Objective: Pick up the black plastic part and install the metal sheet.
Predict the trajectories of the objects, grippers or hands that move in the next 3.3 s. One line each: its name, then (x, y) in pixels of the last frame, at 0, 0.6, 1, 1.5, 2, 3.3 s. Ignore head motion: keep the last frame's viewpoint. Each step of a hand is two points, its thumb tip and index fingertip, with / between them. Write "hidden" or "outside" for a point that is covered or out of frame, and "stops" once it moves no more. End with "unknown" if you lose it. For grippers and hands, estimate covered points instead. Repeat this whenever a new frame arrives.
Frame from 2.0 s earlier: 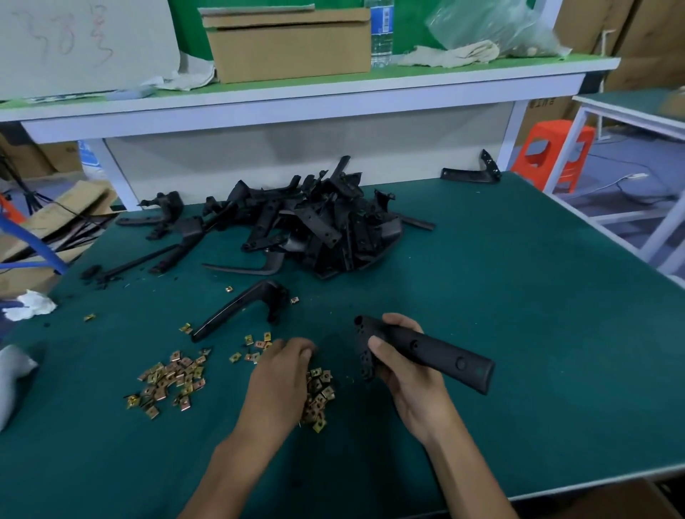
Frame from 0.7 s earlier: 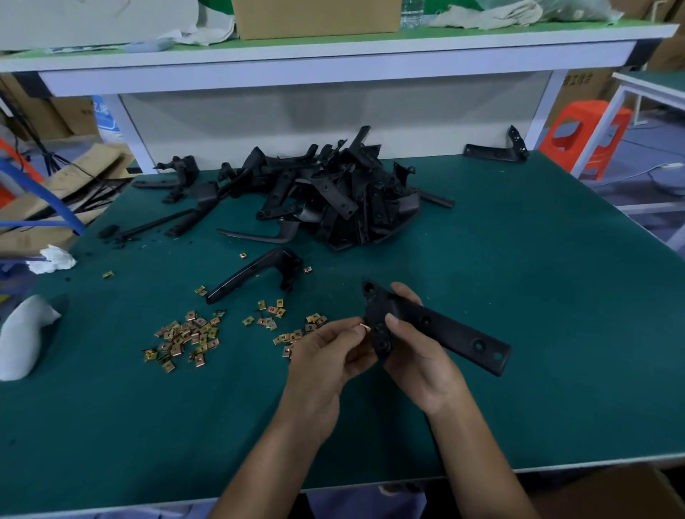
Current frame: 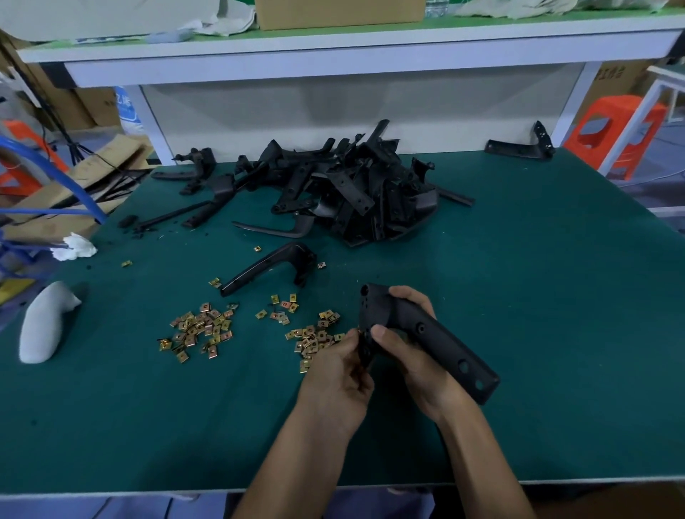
black plastic L-shaped part: (422, 332) (436, 325) (441, 323) (447, 325) (447, 327) (435, 335)
small brass metal clip: (379, 324) (379, 322) (383, 321) (393, 330) (393, 334) (395, 362)
small brass metal clip: hidden hidden hidden (360, 306) (370, 306) (365, 333)
left hand: (362, 335)/(366, 331) (332, 310)/(330, 307) (323, 305)/(321, 306) (359, 311)/(369, 288) (363, 309)/(364, 299) (364, 339)/(347, 310)
right hand: (373, 330)/(390, 294) (385, 319)/(404, 289) (391, 319)/(403, 287) (400, 319)/(404, 288) (398, 322)/(404, 287) (395, 340)/(384, 309)

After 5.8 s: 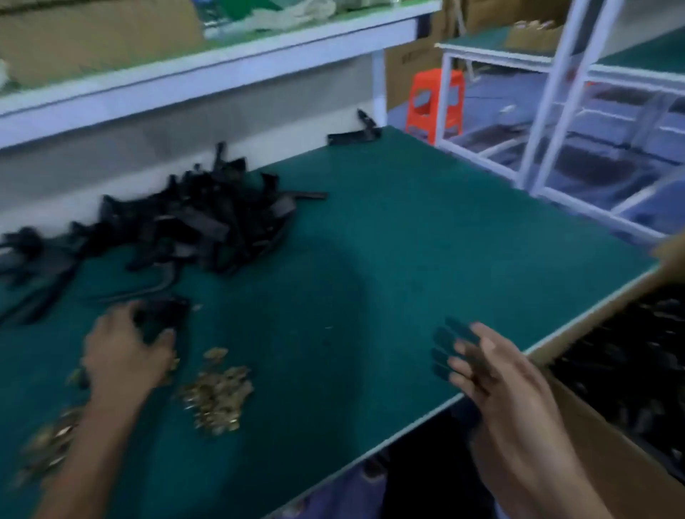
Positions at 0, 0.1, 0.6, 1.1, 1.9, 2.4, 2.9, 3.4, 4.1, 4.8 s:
black plastic L-shaped part: (158, 314) (158, 316) (246, 327) (326, 339) (331, 315) (338, 321) (348, 319) (335, 324) (329, 326) (325, 331)
small brass metal clip: hidden hidden hidden hidden (237, 350) (307, 407) (299, 398) (269, 354) (277, 358) (279, 356)
left hand: (172, 332)/(142, 311) (167, 343)/(136, 310) (241, 315)/(270, 320) (276, 357)/(272, 383) (226, 356)/(234, 347) (234, 365)/(237, 354) (306, 402)/(300, 397) (272, 360)/(278, 351) (278, 364)/(264, 358) (273, 363)/(267, 352)
right hand: (485, 344)/(471, 328) (400, 334)/(389, 317) (258, 368)/(256, 325) (337, 369)/(330, 355) (307, 295)/(276, 309) (290, 306)/(286, 304) (302, 301)/(295, 301) (286, 310)/(283, 299) (280, 315)/(272, 308) (276, 318)/(272, 306)

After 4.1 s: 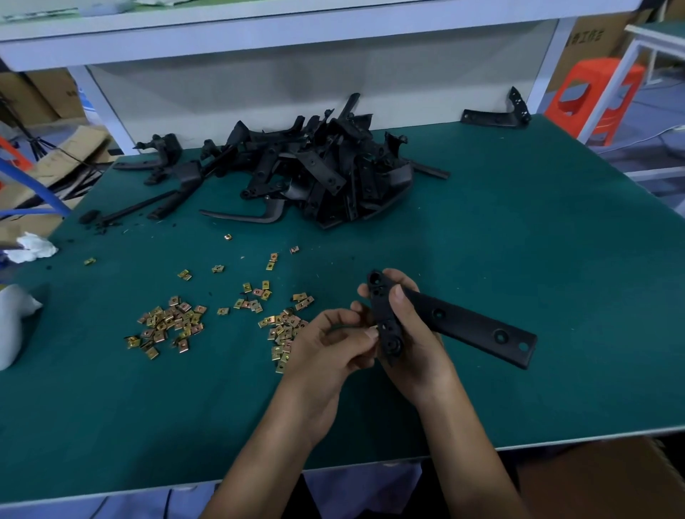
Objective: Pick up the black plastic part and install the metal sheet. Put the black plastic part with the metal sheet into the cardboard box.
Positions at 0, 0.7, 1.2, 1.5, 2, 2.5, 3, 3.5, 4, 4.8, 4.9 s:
black plastic L-shaped part: (445, 318) (440, 322) (458, 321) (448, 317) (386, 323) (340, 344) (354, 329) (468, 315) (465, 320) (454, 320) (450, 324)
small brass metal clip: (378, 330) (378, 328) (400, 314) (388, 320) hidden hidden hidden (392, 336) (383, 348) (382, 351) (372, 358)
small brass metal clip: hidden hidden hidden hidden (334, 286) (332, 291) (308, 284) (358, 301) (358, 305) (361, 306) (362, 309)
left hand: (374, 335)/(363, 324) (368, 332)/(365, 318) (329, 316)/(327, 313) (318, 306)/(331, 299) (324, 286)/(331, 279) (322, 284)/(330, 291) (296, 284)/(303, 289) (346, 303)/(357, 297) (358, 305)/(346, 281) (350, 308)/(339, 280) (351, 309)/(340, 276)
right hand: (391, 288)/(381, 277) (386, 289)/(381, 275) (410, 282)/(401, 277) (395, 286)/(389, 278) (345, 299)/(338, 285) (335, 305)/(335, 284) (359, 301)/(352, 278) (392, 280)/(387, 271) (383, 287)/(382, 277) (388, 288)/(376, 275) (377, 292)/(371, 278)

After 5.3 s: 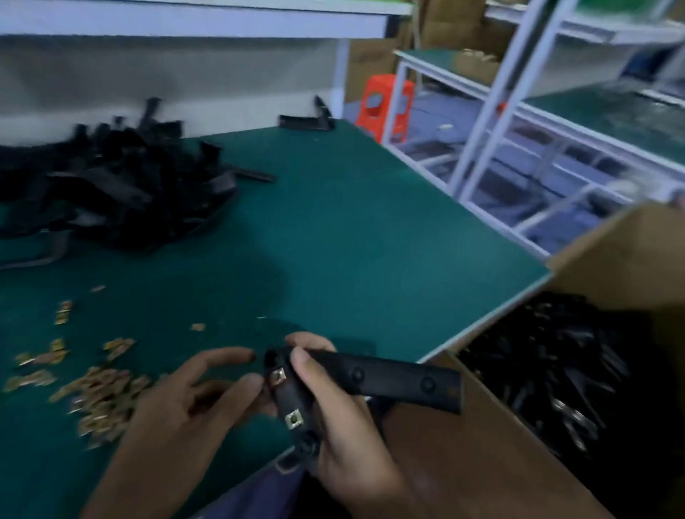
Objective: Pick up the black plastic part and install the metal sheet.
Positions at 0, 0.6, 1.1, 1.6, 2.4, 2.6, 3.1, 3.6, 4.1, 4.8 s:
black plastic L-shaped part: hidden hidden (181, 188) (201, 193) (332, 310) (310, 293) (285, 302) (280, 304) (290, 301) (278, 303)
small brass metal clip: (198, 326) (198, 326) (198, 326) (198, 326) (198, 326) (204, 323) (211, 332) (213, 326) (237, 312) (226, 324)
left hand: (257, 382)/(258, 360) (193, 381)/(207, 371) (132, 375)/(136, 362) (128, 341)/(144, 332) (177, 331)/(185, 330) (196, 323)/(198, 309) (200, 336)/(204, 327) (207, 330)/(188, 324) (154, 340)/(162, 337) (151, 320)/(145, 313)
right hand: (285, 356)/(279, 351) (437, 286)/(420, 280) (136, 206)/(165, 191) (185, 182)/(194, 175) (294, 286)/(276, 281) (263, 284)/(262, 270) (234, 300)/(232, 275) (225, 306)/(227, 276) (238, 300)/(239, 276) (227, 306)/(225, 279)

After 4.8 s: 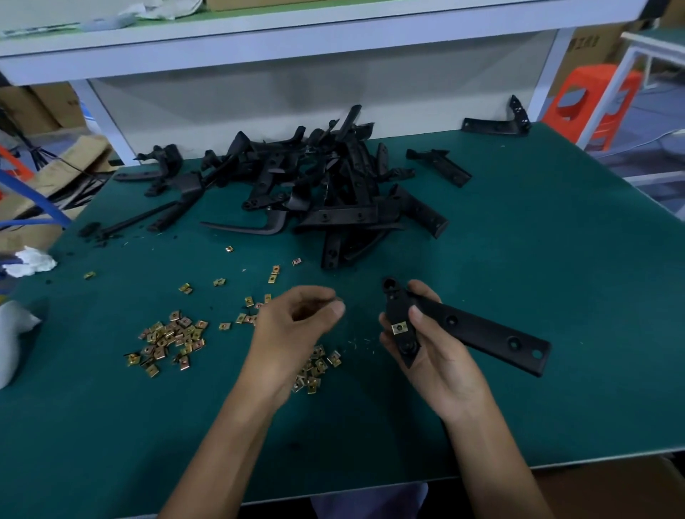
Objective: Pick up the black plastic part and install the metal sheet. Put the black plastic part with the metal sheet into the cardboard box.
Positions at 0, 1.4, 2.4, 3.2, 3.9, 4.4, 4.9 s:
black plastic L-shaped part: (457, 324) (506, 385) hidden hidden hidden hidden hidden
black plastic L-shaped part: (349, 216) (349, 216) (340, 215) (428, 310) (445, 330) (400, 324) (414, 311)
small brass metal clip: (399, 327) (433, 406) hidden hidden hidden hidden hidden
small brass metal clip: (338, 301) (424, 364) hidden hidden hidden hidden hidden
small brass metal clip: hidden hidden hidden hidden hidden (332, 297) (329, 318)
left hand: (339, 304)/(336, 297) (403, 359)/(408, 345) (298, 356)/(312, 351) (357, 305)/(369, 307) (331, 320)/(335, 313) (333, 303)/(340, 286) (328, 329)/(340, 316)
right hand: (405, 312)/(408, 285) (436, 375)/(444, 324) (353, 224)/(348, 191) (379, 292)/(378, 263) (403, 305)/(398, 300) (357, 310)/(344, 292) (369, 301)/(370, 281)

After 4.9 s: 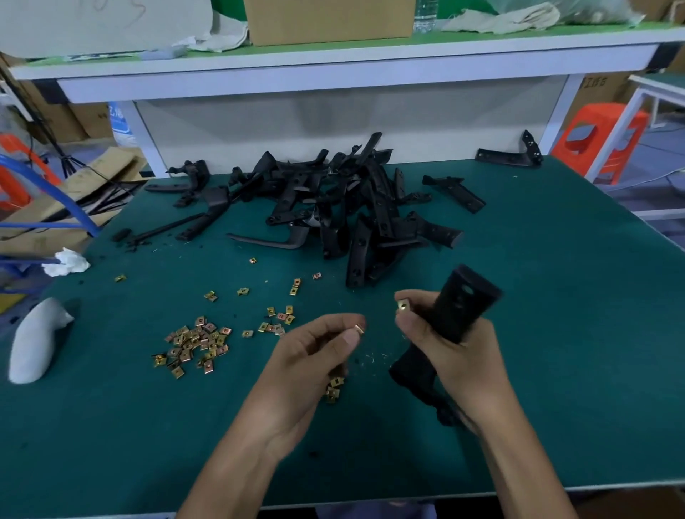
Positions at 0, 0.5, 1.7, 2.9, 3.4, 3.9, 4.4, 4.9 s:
black plastic L-shaped part: (442, 324) (474, 332) (502, 336) (514, 343) (499, 358) (491, 364) outside hidden
small brass metal clip: (359, 329) (358, 333) (417, 356) (451, 354) (431, 381) (418, 383) (537, 480) hidden
small brass metal clip: (404, 306) (387, 334) (387, 334) (389, 327) (381, 331) (398, 341) (508, 423) hidden
left hand: (358, 339)/(368, 327) (349, 346)/(363, 325) (414, 362)/(431, 381) (383, 318)/(388, 325) (394, 341)/(392, 322) (400, 347)/(402, 329) (482, 428)/(485, 418) (404, 394)/(418, 390)
right hand: (396, 315)/(397, 297) (486, 295)/(434, 318) (450, 314)/(477, 307) (467, 328)/(464, 311) (440, 343)/(447, 325) (433, 345)/(444, 332) (559, 438)/(567, 426) outside

